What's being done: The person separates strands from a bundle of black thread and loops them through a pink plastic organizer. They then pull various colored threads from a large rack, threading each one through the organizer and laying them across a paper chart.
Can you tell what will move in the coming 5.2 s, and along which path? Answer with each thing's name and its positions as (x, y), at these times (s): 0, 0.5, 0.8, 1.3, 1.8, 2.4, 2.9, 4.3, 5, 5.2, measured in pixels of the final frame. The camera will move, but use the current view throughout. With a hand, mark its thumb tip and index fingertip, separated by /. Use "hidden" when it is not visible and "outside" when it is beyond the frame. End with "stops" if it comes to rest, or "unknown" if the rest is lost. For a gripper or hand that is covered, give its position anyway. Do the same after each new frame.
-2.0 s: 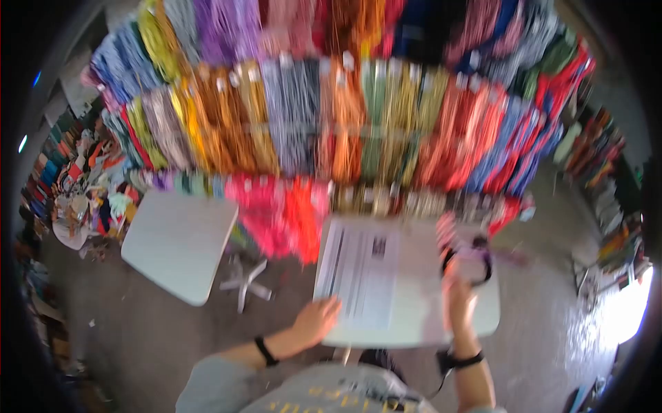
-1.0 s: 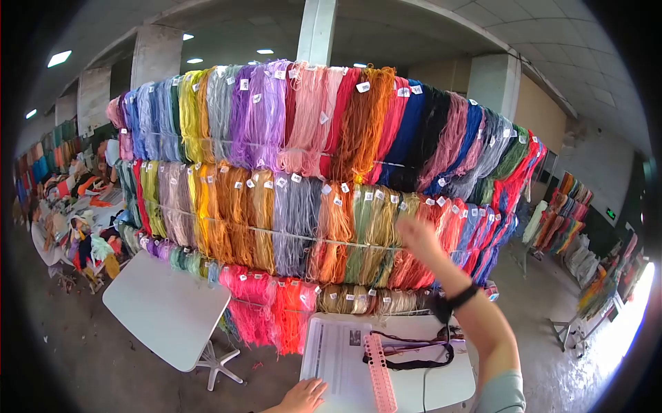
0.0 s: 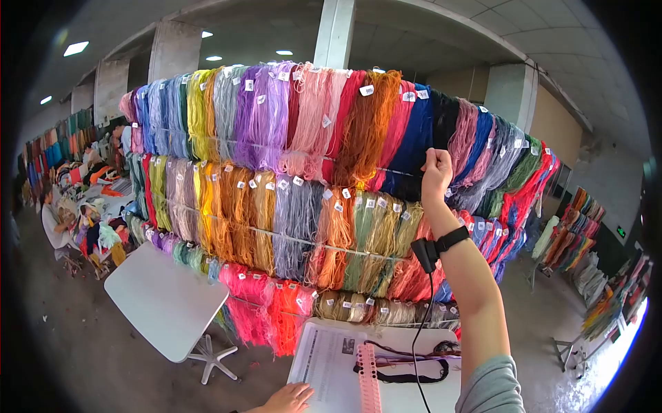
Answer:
navy blue thread strands: (428, 134) (435, 139) (435, 141) (436, 143) (438, 148) (389, 274) (377, 325) (420, 382) (428, 385) (427, 385)
left hand: (308, 404)/(311, 392) (307, 404)/(309, 392) (307, 404)/(309, 391) (310, 406)/(314, 391) (309, 406)/(312, 391) (357, 333)/(371, 327) (333, 412)/(336, 409) (308, 357)/(313, 361) (363, 372)/(366, 373) (363, 371)/(366, 371)
right hand: (430, 149)/(428, 157) (439, 157)/(431, 164) (439, 158)/(431, 165) (438, 158)/(431, 164) (439, 170)/(436, 173) (358, 361)/(362, 362) (346, 407)/(338, 399) (482, 347)/(480, 344) (373, 368)/(372, 369) (372, 369)/(373, 368)

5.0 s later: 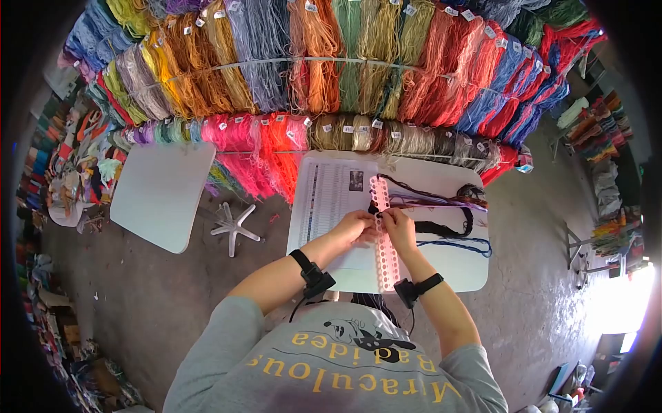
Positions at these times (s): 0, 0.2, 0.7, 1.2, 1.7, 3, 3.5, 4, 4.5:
navy blue thread strands: (450, 244) (450, 244) (446, 243) (438, 244) (327, 197) (329, 210) stops
thin mauve thread: hidden hidden hidden hidden hidden outside (359, 291) (378, 279) (412, 246)
left hand: (373, 219)/(377, 221) (373, 217)/(378, 217) (365, 213)/(364, 217) (380, 225)/(383, 231) (274, 185)/(280, 191) (276, 214)/(277, 204) (361, 274)/(373, 270) (358, 284)/(366, 285) (336, 257)/(344, 256)
right hand: (386, 214)/(385, 214) (384, 215)/(386, 214) (383, 223)/(388, 216) (385, 226)/(388, 219) (375, 228)/(383, 217) (448, 17)/(444, 10) (383, 319)/(371, 315) (407, 284)/(399, 285) (546, 228)/(536, 235)

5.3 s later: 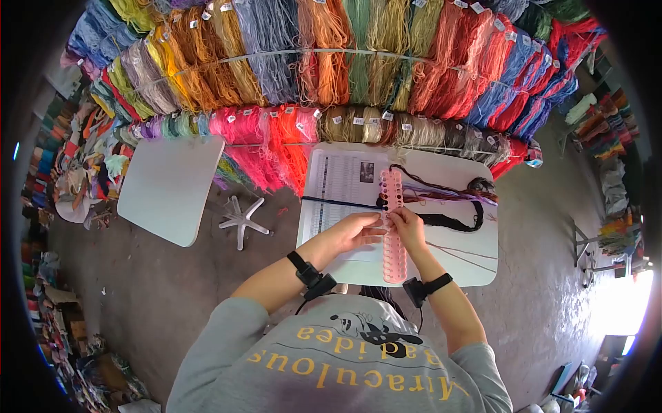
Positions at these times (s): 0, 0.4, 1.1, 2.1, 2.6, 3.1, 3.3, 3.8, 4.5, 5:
thin mauve thread: (455, 253) (458, 253) (454, 250) (323, 200) (340, 211) (354, 213) stops
gray-blue thread strands: hidden hidden hidden hidden hidden hidden hidden hidden (537, 2) (468, 111)
left hand: (378, 214)/(384, 217) (386, 219)/(392, 216) (381, 214)/(383, 217) (280, 190)/(287, 194) (317, 223)/(316, 211) (328, 241)/(333, 219) (329, 241)/(333, 220) (330, 243)/(334, 220) (329, 238)/(334, 219) (456, 120)/(471, 123)
right hand: (391, 216)/(390, 216) (400, 211)/(398, 212) (393, 220)/(398, 217) (387, 226)/(395, 214) (387, 226)/(393, 215) (412, 201)/(412, 195) (498, 92)/(496, 94) unknown

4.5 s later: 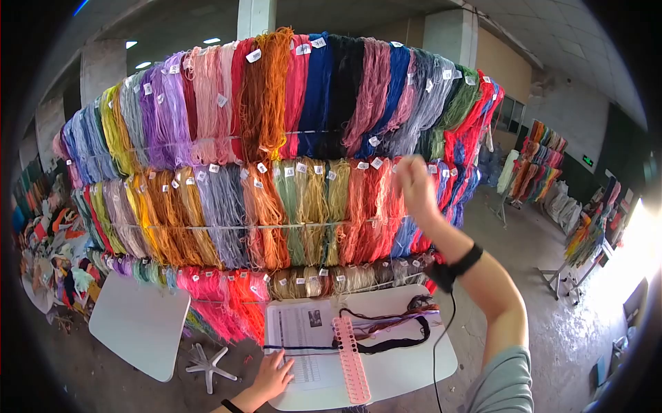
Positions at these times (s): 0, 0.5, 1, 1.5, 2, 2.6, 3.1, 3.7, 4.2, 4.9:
gray-blue thread strands: (411, 150) (361, 273) (313, 387) (322, 376) (349, 306) (320, 376) (326, 375) (328, 373) (377, 264) (399, 224)
left hand: (292, 375)/(293, 360) (348, 286)/(362, 282) outside (304, 340)/(316, 349) (335, 304)/(346, 324) (294, 401)/(293, 407) (309, 380)/(309, 389) (339, 347)/(342, 359) (397, 198)/(408, 206) (412, 168)/(422, 171)
right hand: (398, 169)/(397, 172) (353, 309)/(351, 301) (417, 106)/(421, 104) (413, 119)/(412, 119) (367, 334)/(364, 329) (411, 105)/(417, 108) (427, 138)/(428, 140) (449, 172)/(445, 180) (443, 179)/(437, 185) (413, 224)/(418, 219)

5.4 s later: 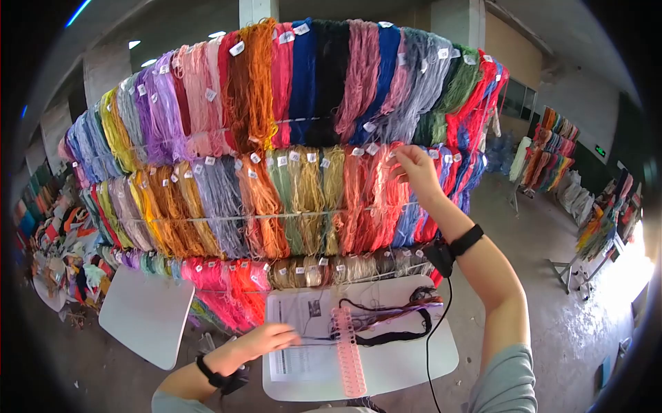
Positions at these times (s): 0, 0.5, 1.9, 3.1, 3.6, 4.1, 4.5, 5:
gray-blue thread strands: (316, 328) (264, 358) (283, 346) (300, 339) (310, 338) (350, 345) (297, 355) (143, 377)
left hand: (295, 335)/(298, 344) (214, 318)/(234, 307) (257, 289)/(277, 284) (259, 299)/(274, 302) (284, 299)/(298, 302) (354, 316)/(373, 323) (234, 330)/(247, 337) (102, 368)/(99, 358)
right hand: (399, 155)/(394, 154) (319, 251)/(316, 251) (297, 318)/(299, 322) (401, 258)/(400, 256) (408, 276)/(412, 278) (360, 385)/(359, 382) (390, 365)/(390, 365) (378, 247)/(380, 247)

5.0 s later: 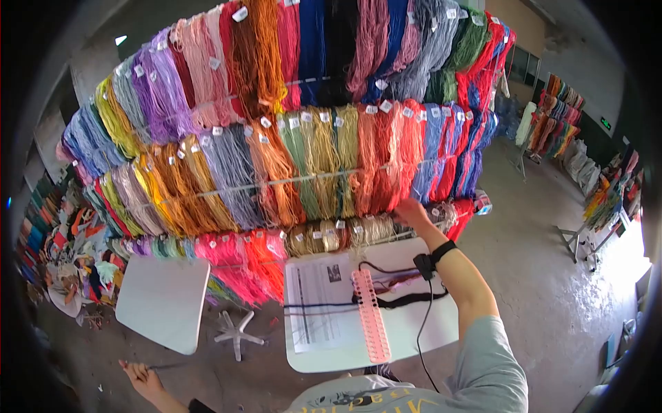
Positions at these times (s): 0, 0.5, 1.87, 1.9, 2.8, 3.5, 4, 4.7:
gray-blue thread strands: (165, 367) (209, 310) (329, 266) (335, 266) (421, 314) (423, 311) (421, 310) (416, 310)
left hand: (123, 365)/(119, 355) (164, 308)/(167, 302) (236, 272)/(248, 259) (235, 276)/(246, 264) (349, 313)/(356, 316) (363, 313)/(367, 313) (346, 312)/(350, 316) (348, 303)/(358, 296)
right hand: (396, 207)/(397, 206) outside (430, 246)/(421, 245) (453, 238)/(440, 237) (369, 313)/(370, 310) (368, 311)/(371, 312) (366, 314)/(368, 308) (367, 313)/(369, 307)

